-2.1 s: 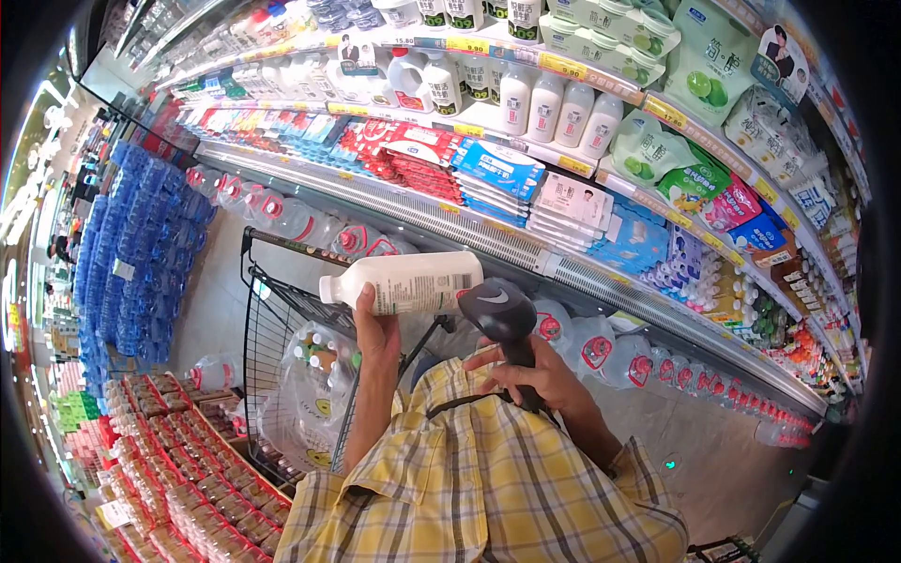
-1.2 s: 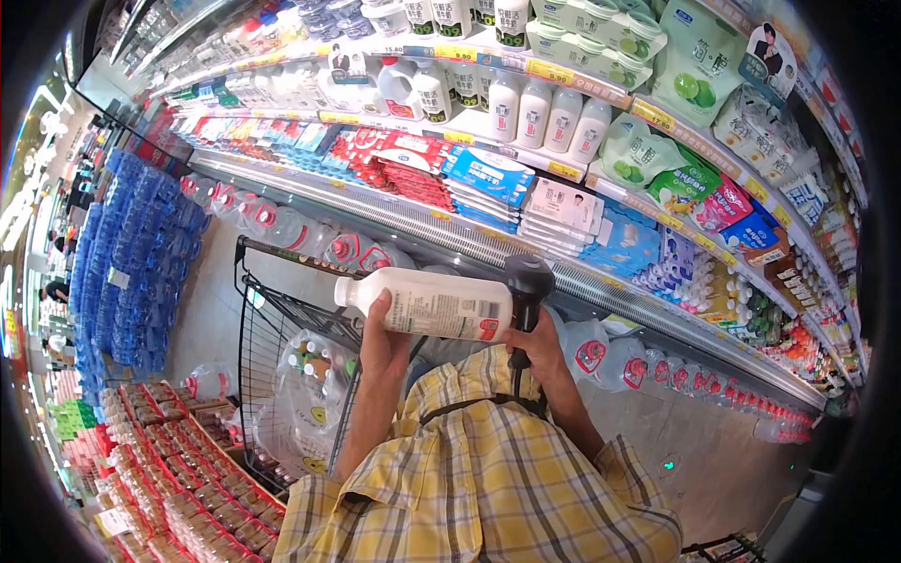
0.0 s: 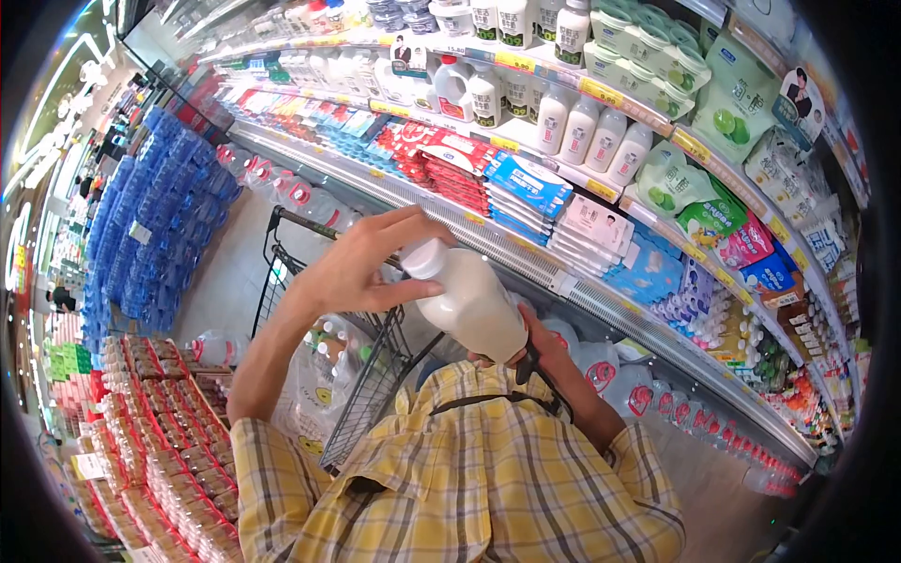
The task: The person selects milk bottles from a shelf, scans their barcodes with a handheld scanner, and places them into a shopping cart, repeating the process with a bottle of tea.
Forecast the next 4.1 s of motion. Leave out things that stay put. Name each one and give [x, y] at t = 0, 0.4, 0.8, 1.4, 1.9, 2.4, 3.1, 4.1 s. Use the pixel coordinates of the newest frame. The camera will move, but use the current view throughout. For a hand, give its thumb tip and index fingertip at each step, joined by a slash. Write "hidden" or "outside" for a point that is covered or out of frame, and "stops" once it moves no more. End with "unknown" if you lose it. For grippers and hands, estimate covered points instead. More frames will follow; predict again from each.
cream-white milk bottle with dark label: [469, 301] [480, 286] [475, 216] [501, 130] [519, 104] [525, 108] stops
black handheld barcode scanner: [527, 352] [511, 355] [561, 334] [600, 391] [581, 422] [585, 418] [587, 420] [590, 412]
left hand: [439, 284]/[451, 232] [488, 266]/[484, 228] [485, 208]/[471, 178] [507, 120]/[500, 99] [523, 95]/[517, 78] [532, 97]/[524, 81] [537, 94]/[539, 82] [498, 165]/[492, 144]
right hand: [518, 302]/[480, 317] [493, 292]/[464, 324] [569, 313]/[542, 324] [614, 382]/[598, 381] [597, 411]/[579, 411] [601, 404]/[586, 410] [600, 408]/[583, 414] [605, 399]/[589, 402]

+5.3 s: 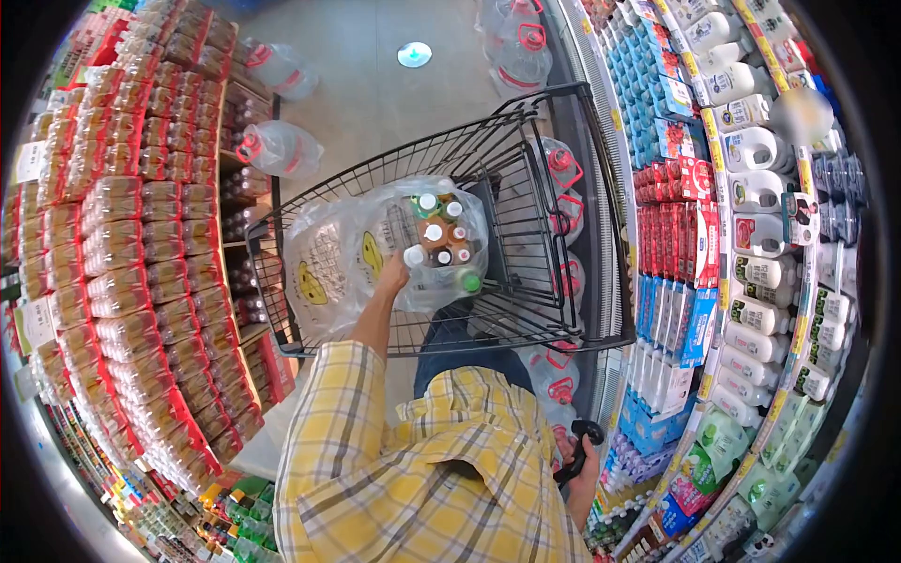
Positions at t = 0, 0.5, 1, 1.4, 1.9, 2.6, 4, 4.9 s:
white milk bottle with green 0.09 label: [417, 270] [420, 266] [403, 261] [554, 349] [649, 456] [653, 466] [654, 437] [660, 467]
black handheld barcode scanner: [580, 446] [564, 450] [587, 429] [635, 444] [659, 463] [656, 460] [639, 485] [648, 482]
left hand: [404, 266]/[402, 247] [416, 258]/[417, 246] [390, 274]/[378, 259] [503, 366]/[495, 343] [648, 450]/[654, 439] [650, 498]/[681, 444] [680, 405]/[674, 403] [688, 431]/[691, 432]
right hand: [590, 436]/[576, 438] [570, 442]/[557, 446] [590, 423]/[578, 421] [631, 450]/[625, 436] [657, 467]/[654, 454] [661, 465]/[651, 457] [634, 488]/[636, 472] [633, 494]/[639, 474]

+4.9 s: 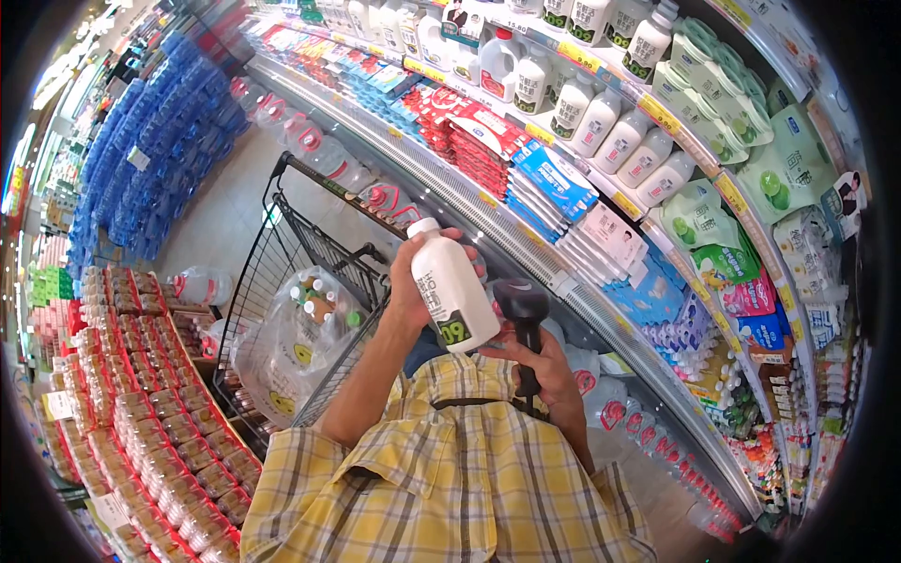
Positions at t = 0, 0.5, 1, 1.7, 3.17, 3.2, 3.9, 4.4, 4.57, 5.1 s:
white milk bottle with green 0.09 label: [452, 289] [480, 291] [501, 290] [493, 276] [457, 275] [461, 276] [508, 296] [525, 280] [522, 278] [565, 185]
black handheld barcode scanner: [524, 321] [538, 314] [537, 368] [524, 360] [547, 325] [553, 322] [543, 369] [588, 317] [595, 313] [610, 329]
left hand: [419, 236]/[457, 234] [461, 238]/[485, 248] [465, 249]/[479, 231] [475, 223]/[494, 222] [468, 235]/[478, 233] [466, 233]/[478, 230] [490, 264]/[523, 242] [495, 247]/[503, 224] [507, 241]/[508, 231] [567, 177]/[562, 140]
right hand: [508, 345]/[505, 323] [508, 342]/[521, 313] [551, 311]/[505, 310] [536, 307]/[491, 311] [524, 357]/[526, 332] [529, 350]/[533, 326] [557, 324]/[519, 316] [549, 338]/[563, 314] [546, 338]/[572, 312] [577, 339]/[597, 324]

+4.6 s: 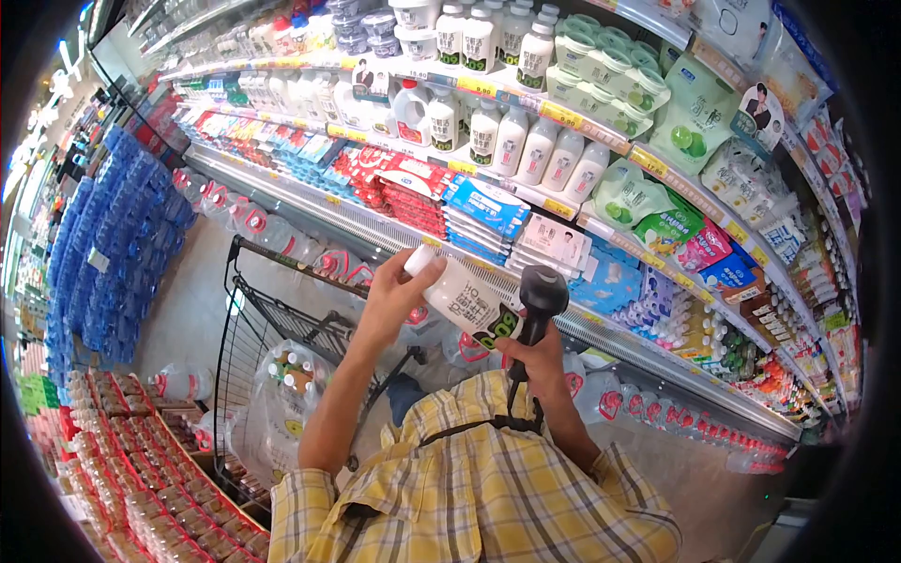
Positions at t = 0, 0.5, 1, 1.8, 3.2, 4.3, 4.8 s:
white milk bottle with green 0.09 label: [463, 297] [469, 208] [496, 57] [503, 47] stops
black handheld barcode scanner: [539, 308] [561, 319] [601, 379] [598, 400] [607, 370] [563, 348] [571, 354]
left hand: [437, 267]/[439, 259] [473, 197]/[463, 167] [505, 55]/[507, 30] [510, 39]/[510, 20] [691, 400]/[740, 386] outside/[723, 558] [501, 410]/[530, 378]
right hand: [500, 343]/[519, 314] [532, 337]/[548, 319] [578, 382]/[592, 371] [576, 396]/[586, 396] [592, 382]/[612, 376] [544, 356]/[553, 346] [552, 361]/[559, 357]

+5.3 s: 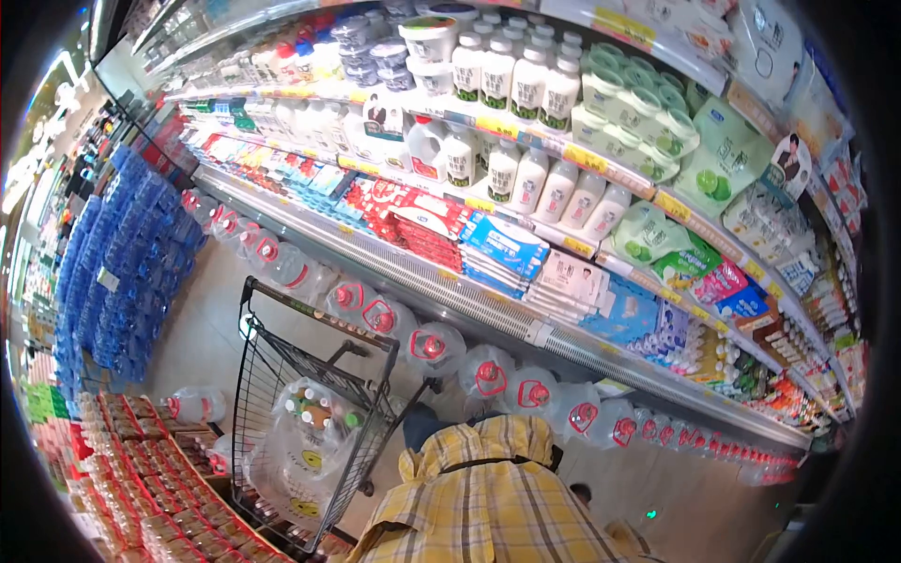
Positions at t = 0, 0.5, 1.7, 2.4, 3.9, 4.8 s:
black handheld barcode scanner: [579, 495] hidden [532, 407] [507, 418] [568, 432] [522, 460]
left hand: [400, 480]/[395, 471] [406, 452]/[403, 447] [317, 439]/[315, 439] [351, 442]/[343, 436] outside outside
right hand: [567, 478]/[569, 475] [584, 431]/[586, 429] [530, 428]/[533, 420] [496, 429]/[504, 429] [552, 443]/[557, 442] [510, 470]/[514, 471]

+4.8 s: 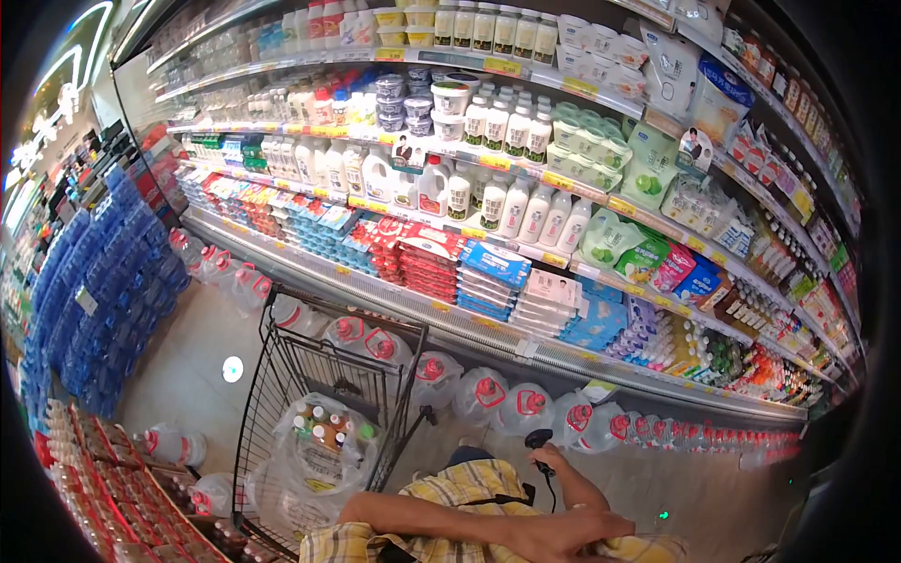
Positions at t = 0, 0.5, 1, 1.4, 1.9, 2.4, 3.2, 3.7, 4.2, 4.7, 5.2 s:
black handheld barcode scanner: [539, 446] [543, 475] [537, 503] [539, 489] [542, 505] [551, 491] [601, 459] [618, 479] [617, 459] [605, 443] [653, 447]
black wire shopping cart: [328, 422] [328, 422] [325, 409] [324, 407] [322, 411] [338, 445] [330, 451] [340, 449] [360, 468] [398, 492] [433, 507]
left hand: outside/[628, 546] outside [408, 452]/[396, 431] [384, 455]/[377, 450] [384, 462]/[382, 461] [382, 475]/[384, 468] [389, 483]/[387, 478] [395, 492]/[392, 489] [418, 525]/[418, 517] [472, 547]/[472, 534] [518, 554]/[517, 543]
right hand: [530, 457]/[534, 459] [528, 483]/[533, 486] [522, 510]/[525, 512] [522, 496]/[528, 499] [527, 509]/[530, 512] [540, 497]/[539, 499] [592, 467]/[595, 470] [610, 485]/[611, 489] [609, 464]/[610, 466] [597, 449]/[593, 448] [646, 454]/[644, 455]

